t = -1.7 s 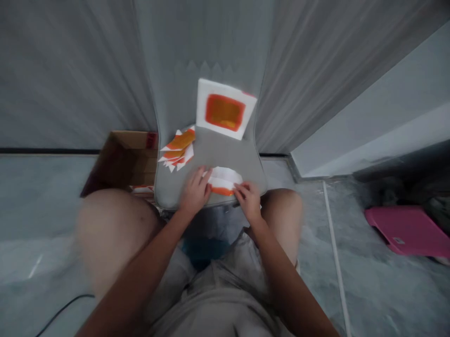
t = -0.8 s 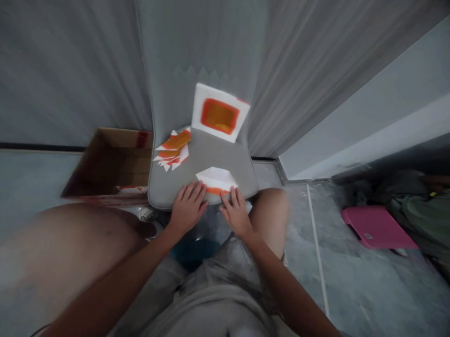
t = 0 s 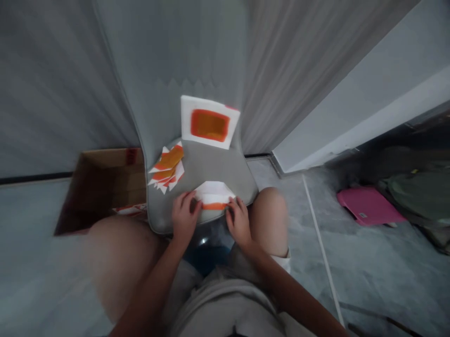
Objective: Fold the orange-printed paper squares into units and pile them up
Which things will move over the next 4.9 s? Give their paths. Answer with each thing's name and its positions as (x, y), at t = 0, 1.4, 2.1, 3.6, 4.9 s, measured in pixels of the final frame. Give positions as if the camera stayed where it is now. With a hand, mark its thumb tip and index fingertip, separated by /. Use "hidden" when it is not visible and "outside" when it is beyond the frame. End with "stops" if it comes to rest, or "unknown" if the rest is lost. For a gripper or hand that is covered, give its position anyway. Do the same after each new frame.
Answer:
folded orange and white paper unit: (214, 197) (214, 199) (211, 207) stops
left hand: (199, 200)/(198, 193) (198, 208)/(201, 195) (197, 225)/(200, 211) (195, 218)/(198, 214) (194, 211)/(197, 203)
right hand: (229, 211)/(226, 205) (231, 202)/(226, 193) (228, 213)/(222, 201) (232, 206)/(228, 206) (228, 202)/(222, 195)

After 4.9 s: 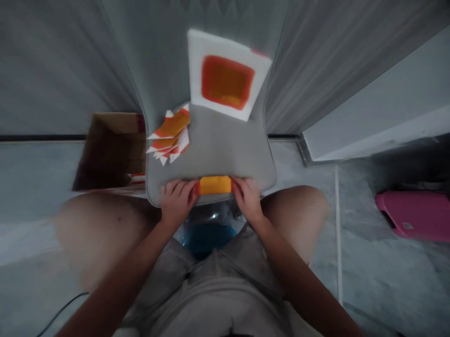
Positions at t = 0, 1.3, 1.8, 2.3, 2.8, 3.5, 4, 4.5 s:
folded orange and white paper unit: (215, 185) (222, 253) (217, 240) (216, 240) (214, 235) (219, 223) (223, 221) (220, 220)
left hand: (193, 189)/(197, 181) (219, 250)/(215, 254) (218, 237)/(218, 237) (216, 241)/(219, 241) (213, 241)/(216, 245) (195, 234)/(208, 232) (209, 236)/(212, 236) (206, 230)/(210, 228)
right hand: (235, 185)/(229, 176) (240, 231)/(238, 233) (227, 232)/(222, 232) (228, 231)/(220, 234) (221, 232)/(218, 236) (221, 231)/(220, 236) (227, 227)/(225, 228) (231, 226)/(227, 225)

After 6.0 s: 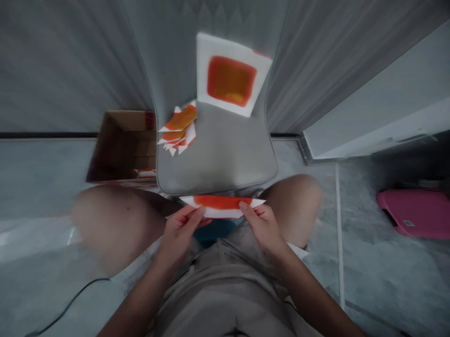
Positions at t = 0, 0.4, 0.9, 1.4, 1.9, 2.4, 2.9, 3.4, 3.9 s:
folded orange and white paper unit: (223, 206) (221, 204) (221, 208) (213, 210) (199, 211) (202, 204) (213, 201) (211, 194) (213, 192)
left hand: (205, 207)/(208, 208) (189, 196)/(197, 192) (203, 204)/(204, 208) (198, 212)/(198, 211) (209, 219)/(209, 220) (211, 215)/(213, 214) (222, 209)/(224, 210) (225, 211)/(228, 212) (224, 210)/(228, 211)
right hand: (238, 201)/(228, 209) (235, 205)/(227, 203) (240, 217)/(232, 204) (230, 219)/(227, 224) (213, 223)/(212, 228) (219, 216)/(212, 217) (234, 208)/(225, 212) (229, 213)/(224, 216) (228, 219)/(224, 212)

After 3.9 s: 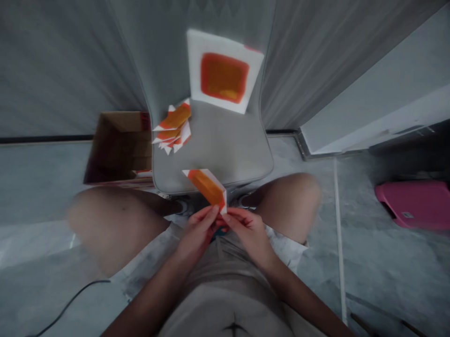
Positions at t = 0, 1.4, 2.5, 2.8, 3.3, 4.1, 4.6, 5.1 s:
folded orange and white paper unit: (208, 189) (212, 188) (214, 194) (214, 198) (211, 199) (212, 203) (209, 204) (211, 188)
left hand: (219, 207)/(223, 208) (217, 200)/(216, 200) (212, 194)/(212, 195) (212, 198)/(213, 198) (205, 194)/(206, 192) (207, 191)/(211, 189) (203, 183)/(206, 183) (216, 157)/(219, 162)
right hand: (223, 214)/(220, 209) (223, 197)/(221, 199) (222, 197)/(221, 206) (220, 195)/(217, 197) (217, 202)/(214, 202) (219, 193)/(217, 193) (218, 193)/(216, 195) (221, 178)/(223, 185)

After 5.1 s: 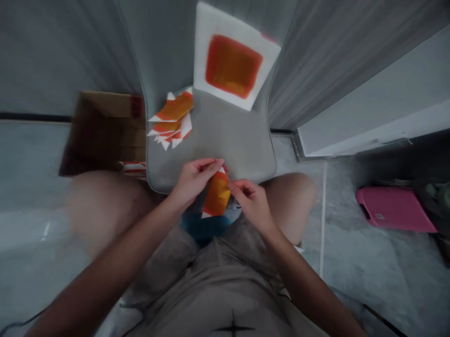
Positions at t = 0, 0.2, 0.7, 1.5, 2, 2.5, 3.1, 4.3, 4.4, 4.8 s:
folded orange and white paper unit: (217, 193) (231, 170) (227, 139) (229, 141) (232, 137) (218, 156) stops
left hand: (227, 160)/(226, 164) (232, 133)/(234, 143) (222, 132)/(223, 131) (226, 137)/(224, 136) (219, 137)/(220, 135) (212, 165)/(213, 160) (207, 156)/(204, 147) (216, 169)/(218, 153) (217, 169)/(216, 150) (213, 170)/(212, 149)
right hand: (229, 183)/(229, 189) (236, 156)/(239, 163) (231, 127)/(233, 132) (231, 127)/(230, 131) (237, 135)/(238, 133) (236, 156)/(233, 153) (232, 154)/(230, 153) (232, 159)/(226, 151) (231, 159)/(226, 152) (214, 167)/(217, 149)

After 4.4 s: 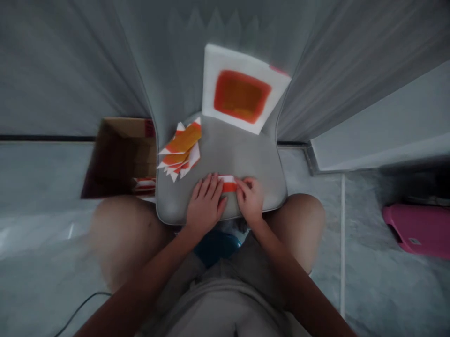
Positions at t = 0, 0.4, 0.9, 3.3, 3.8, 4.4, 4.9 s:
folded orange and white paper unit: (225, 183) (223, 182) (220, 185) (176, 141) stops
flat orange-printed paper square: (241, 95) (241, 95) (241, 95) (236, 96) (242, 85) (259, 160) (256, 117)
right hand: (240, 186)/(234, 177) (222, 196)/(226, 177) (220, 195)/(222, 177) (257, 81)/(259, 63) (269, 59)/(264, 71) (296, 163)/(280, 165) (285, 100)/(274, 105)

